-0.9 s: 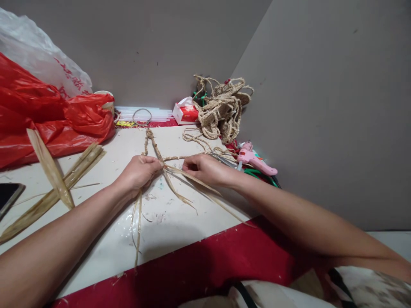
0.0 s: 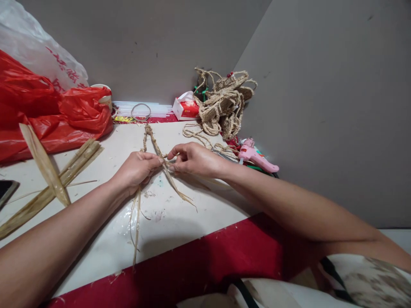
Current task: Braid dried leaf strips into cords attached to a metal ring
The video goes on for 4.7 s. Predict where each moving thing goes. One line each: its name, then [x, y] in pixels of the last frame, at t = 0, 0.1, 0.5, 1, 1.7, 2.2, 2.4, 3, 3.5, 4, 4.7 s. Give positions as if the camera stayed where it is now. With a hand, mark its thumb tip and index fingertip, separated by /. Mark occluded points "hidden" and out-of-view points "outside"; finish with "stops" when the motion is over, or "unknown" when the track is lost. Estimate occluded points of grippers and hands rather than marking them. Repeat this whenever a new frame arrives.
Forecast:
left hand: [165, 161]/[157, 169] [165, 162]/[158, 169] [167, 161]/[159, 170] [166, 161]/[160, 167] [165, 163]/[161, 168] [166, 163]/[162, 166] [166, 162]/[163, 166] [169, 161]/[164, 166] [165, 159]/[161, 160] [164, 162]/[157, 157] [160, 165]/[163, 164]
right hand: [173, 168]/[169, 164] [173, 169]/[170, 167] [171, 162]/[176, 168] [169, 157]/[174, 164] [170, 163]/[172, 165] [171, 160]/[172, 170] [169, 165]/[170, 170] [164, 167]/[160, 175] [168, 148]/[170, 158] [155, 157]/[166, 168] [161, 162]/[162, 170]

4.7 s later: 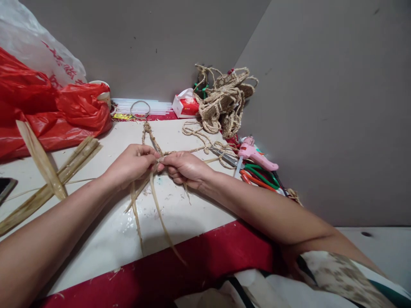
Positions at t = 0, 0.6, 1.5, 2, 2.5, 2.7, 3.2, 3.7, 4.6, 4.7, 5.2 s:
left hand: [160, 163]/[162, 162] [167, 171]/[168, 163] [165, 167]/[167, 172] [163, 164]/[163, 167] [163, 161]/[163, 165] [162, 166]/[160, 165] [166, 165]/[162, 168] [167, 164]/[161, 172] [166, 162]/[160, 172] [167, 163]/[160, 172] [166, 166]/[159, 174]
right hand: [160, 161]/[161, 169] [161, 164]/[172, 167] [165, 164]/[174, 166] [167, 165]/[174, 167] [167, 164]/[172, 167] [168, 164]/[172, 166] [166, 166]/[170, 170] [167, 168]/[169, 173] [170, 167]/[170, 174] [170, 168]/[173, 174] [170, 171]/[172, 182]

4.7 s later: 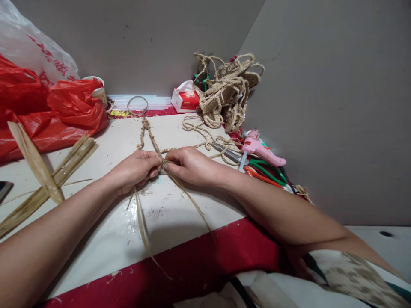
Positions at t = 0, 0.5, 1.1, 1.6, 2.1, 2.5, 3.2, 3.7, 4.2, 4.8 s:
left hand: [164, 161]/[157, 171] [163, 165]/[156, 173] [167, 161]/[157, 169] [167, 163]/[161, 167] [160, 163]/[162, 166] [161, 165]/[163, 170] [165, 176]/[168, 173] [159, 162]/[163, 154] [162, 166]/[160, 172] [165, 163]/[161, 170]
right hand: [168, 166]/[171, 173] [167, 170]/[170, 182] [166, 166]/[180, 178] [158, 157]/[173, 168] [161, 159]/[167, 170] [156, 158]/[166, 170] [162, 167]/[173, 168] [161, 167]/[167, 168] [165, 169]/[165, 174] [163, 166]/[166, 173]

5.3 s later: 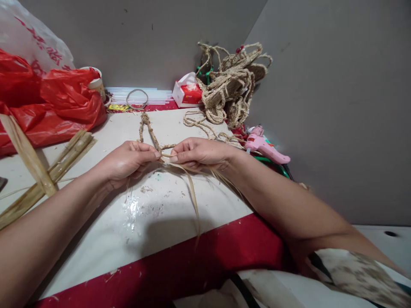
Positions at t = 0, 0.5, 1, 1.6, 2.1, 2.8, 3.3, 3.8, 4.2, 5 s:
single dried leaf strip: [214, 153] [214, 153] [214, 153] [214, 153] [214, 153] [214, 153] [198, 161] [211, 158] [205, 176] [255, 230]
left hand: [161, 157]/[156, 162] [162, 158]/[158, 164] [163, 158]/[158, 164] [165, 162]/[158, 170] [167, 159]/[153, 170] [164, 161]/[164, 167] [164, 164]/[163, 171] stops
right hand: [169, 163]/[182, 163] [193, 158]/[196, 158] [168, 164]/[173, 169] [167, 168]/[175, 179] [165, 175]/[168, 178] [189, 160]/[187, 162] [212, 157]/[211, 160] [233, 135]/[233, 132] [224, 144]/[219, 133] [213, 168]/[217, 168]

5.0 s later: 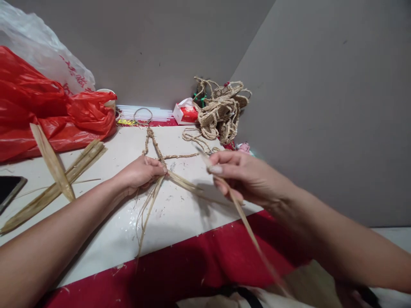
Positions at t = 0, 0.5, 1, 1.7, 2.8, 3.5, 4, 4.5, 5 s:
single dried leaf strip: [241, 214] [180, 230] [184, 203] [197, 190] [181, 219] [126, 219] [140, 231] [159, 223] [171, 232]
left hand: [169, 172]/[167, 177] [169, 173]/[167, 177] [170, 170]/[160, 177] [167, 172]/[163, 179] [170, 174]/[161, 181] [167, 173]/[169, 178] [166, 177]/[167, 184] [169, 178]/[170, 184] [175, 189]/[176, 178]
right hand: [210, 171]/[214, 172] [168, 182]/[174, 197] [167, 170]/[169, 181] [167, 168]/[172, 170] [166, 170]/[178, 173] [167, 170]/[178, 172] [166, 172]/[169, 177] [163, 172]/[177, 178] [167, 176]/[173, 180]

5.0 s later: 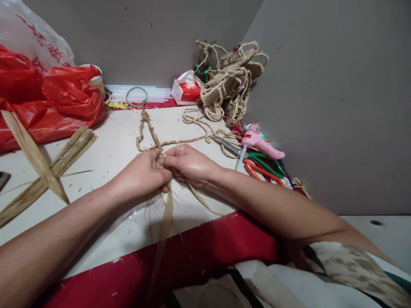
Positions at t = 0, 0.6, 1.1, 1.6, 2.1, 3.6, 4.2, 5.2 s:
single dried leaf strip: [166, 227] [183, 210] [193, 211] [193, 210] [200, 226] [224, 230] [238, 215] hidden
left hand: [170, 180]/[173, 167] [166, 160]/[165, 166] [165, 160]/[158, 167] [164, 163]/[162, 169] [171, 162]/[160, 169] [162, 192]/[166, 184] [165, 160]/[165, 167] [165, 164]/[161, 174]
right hand: [161, 166]/[168, 171] [163, 159]/[170, 166] [168, 163]/[174, 171] [175, 162]/[179, 172] [170, 186]/[176, 196] [163, 164]/[169, 170] [164, 161]/[167, 167] [174, 173]/[180, 182]

